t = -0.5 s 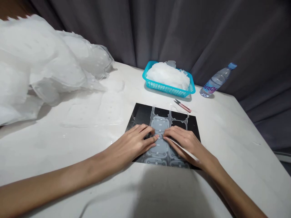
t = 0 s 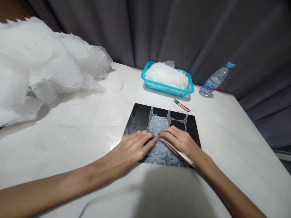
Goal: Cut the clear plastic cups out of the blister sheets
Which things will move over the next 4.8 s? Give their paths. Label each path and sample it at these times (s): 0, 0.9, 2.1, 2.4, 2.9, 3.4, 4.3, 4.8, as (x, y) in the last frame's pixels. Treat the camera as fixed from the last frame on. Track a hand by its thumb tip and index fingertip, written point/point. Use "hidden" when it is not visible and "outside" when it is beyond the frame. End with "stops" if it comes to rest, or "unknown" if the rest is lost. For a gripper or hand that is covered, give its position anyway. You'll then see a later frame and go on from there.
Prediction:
white craft knife: (178, 152) (195, 143) (168, 120) (170, 119) (169, 119) (171, 113) (185, 120) (189, 129)
clear plastic cup piece: (158, 125) (149, 137) (150, 127) (150, 128) (151, 130) (152, 133) (157, 130) (157, 129)
left hand: (144, 146)/(160, 140) (156, 127)/(155, 129) (152, 118)/(146, 120) (152, 117)/(146, 119) (159, 125)/(156, 123) (159, 126)/(157, 123) (141, 101)/(163, 118) (134, 99)/(163, 117)
right hand: (161, 140)/(158, 138) (169, 133)/(157, 137) (157, 122)/(159, 124) (159, 123)/(161, 122) (159, 124)/(161, 125) (171, 111)/(167, 110) (187, 113)/(186, 115) (181, 121)/(183, 121)

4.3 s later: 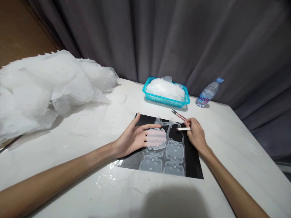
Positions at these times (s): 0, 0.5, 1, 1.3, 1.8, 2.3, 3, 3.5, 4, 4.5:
white craft knife: (183, 129) (187, 138) (185, 137) (184, 136) (186, 133) (189, 135) (188, 135) stops
left hand: (142, 112)/(162, 127) (137, 110)/(162, 126) (135, 110)/(162, 125) stops
right hand: (185, 122)/(185, 124) (179, 130)/(182, 130) (182, 128)/(183, 130) (184, 127)/(184, 129) (185, 126)/(186, 128) (185, 126)/(185, 127) stops

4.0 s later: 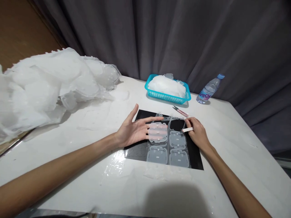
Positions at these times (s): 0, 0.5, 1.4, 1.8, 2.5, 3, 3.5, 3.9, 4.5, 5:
white craft knife: (187, 130) (186, 130) (185, 130) (217, 123) (226, 124) (232, 125) (208, 125) (189, 133) (184, 134) (182, 130)
clear plastic cup piece: (158, 131) (158, 132) (158, 133) (157, 133) (157, 133) (158, 133) (158, 134) (158, 133) (154, 136) (121, 143)
left hand: (137, 104)/(165, 119) (137, 105)/(164, 119) (137, 104)/(164, 120) (137, 104)/(164, 120) (138, 105)/(164, 120) (139, 106)/(164, 121) (139, 106)/(165, 121) (140, 106)/(165, 121) (137, 107)/(161, 121) (123, 128)/(131, 127)
right hand: (186, 120)/(184, 123) (185, 121)/(184, 123) (185, 121)/(183, 121) (211, 121)/(217, 121) unknown

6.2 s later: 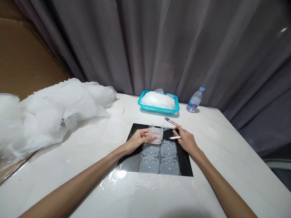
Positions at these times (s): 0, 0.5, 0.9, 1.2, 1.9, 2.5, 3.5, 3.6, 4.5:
white craft knife: (175, 138) (174, 138) (174, 139) (175, 138) (176, 139) (175, 139) (172, 139) (172, 138) (199, 135)
clear plastic cup piece: (155, 135) (154, 134) (153, 131) (155, 133) (156, 134) (156, 134) (155, 120) (154, 101) hidden
left hand: (157, 137)/(159, 133) (148, 124)/(158, 131) (143, 120)/(156, 128) (141, 119)/(158, 129) (141, 119)/(158, 131) (142, 119)/(159, 131) (154, 113)/(156, 116) (158, 97)/(157, 99) (162, 152)/(168, 136)
right hand: (174, 131)/(174, 130) (174, 131)/(174, 129) (174, 132)/(174, 130) (174, 132)/(174, 130) (175, 132)/(175, 130) (175, 132)/(174, 130) (173, 131)/(172, 130) (173, 131)/(172, 130) (200, 127)/(181, 129)

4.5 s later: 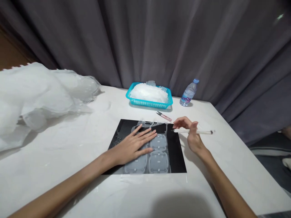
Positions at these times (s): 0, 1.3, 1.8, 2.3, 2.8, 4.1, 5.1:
white craft knife: (193, 131) (175, 151) (176, 155) (187, 130) (183, 142) (173, 145) (166, 172)
clear plastic blister sheet: (149, 150) (149, 151) (149, 151) (149, 150) (148, 153) (153, 146) (156, 151)
clear plastic cup piece: (159, 142) (159, 142) (159, 142) (164, 121) (147, 146) (144, 140) (141, 136)
left hand: (153, 151)/(160, 133) (159, 154)/(160, 140) (159, 154)/(160, 138) (158, 154)/(153, 126) (153, 139)/(151, 139) (146, 132)/(145, 135) (127, 118)/(146, 125)
right hand: (194, 122)/(174, 126) (163, 147)/(161, 150) (162, 149)/(159, 148) (176, 119)/(172, 120) (165, 135)/(157, 137) (165, 132)/(166, 134) (154, 159)/(158, 165)

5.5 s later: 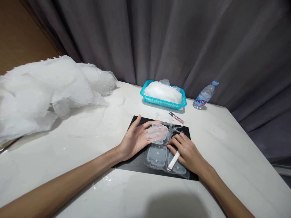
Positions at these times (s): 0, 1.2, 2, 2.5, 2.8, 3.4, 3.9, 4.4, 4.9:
white craft knife: (174, 161) (192, 148) (179, 151) (179, 154) (175, 157) (200, 135) (194, 152) (172, 145) (175, 134)
clear plastic cup piece: (162, 134) (162, 134) (162, 134) (162, 134) (162, 134) (177, 126) (161, 142) (163, 146) (162, 146)
left hand: (143, 114)/(161, 123) (160, 153)/(164, 140) (161, 157)/(163, 137) (161, 157)/(163, 137) (159, 142)/(149, 137) (160, 145)/(149, 151) (159, 139)/(157, 136) (161, 141)/(159, 146) (159, 143)/(155, 149)
right hand: (169, 146)/(168, 147) (185, 138)/(171, 139) (165, 146)/(164, 148) (165, 147)/(163, 149) (163, 144)/(158, 138) (188, 120)/(184, 121) (175, 140)/(162, 142) (158, 138)/(160, 138) (169, 125)/(169, 130)

